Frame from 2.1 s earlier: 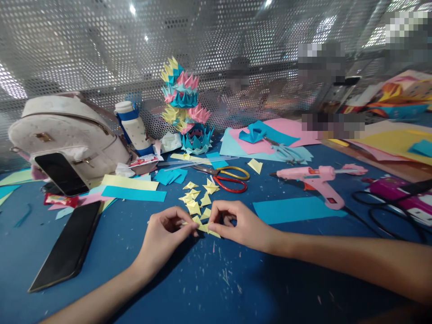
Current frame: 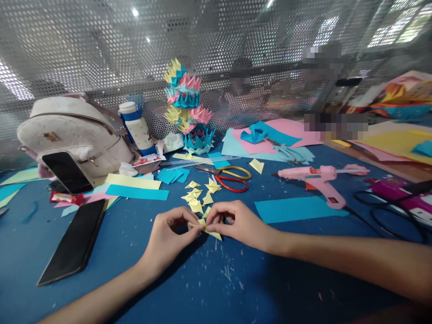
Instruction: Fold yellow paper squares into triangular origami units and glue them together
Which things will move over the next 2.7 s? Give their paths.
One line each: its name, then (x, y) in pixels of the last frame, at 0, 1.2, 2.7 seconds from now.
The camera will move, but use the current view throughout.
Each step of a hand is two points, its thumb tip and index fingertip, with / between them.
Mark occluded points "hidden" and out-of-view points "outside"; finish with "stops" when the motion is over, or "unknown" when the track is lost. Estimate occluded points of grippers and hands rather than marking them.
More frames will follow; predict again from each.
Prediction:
left hand: (203, 225)/(199, 230) (201, 222)/(197, 229) (202, 231)/(206, 235)

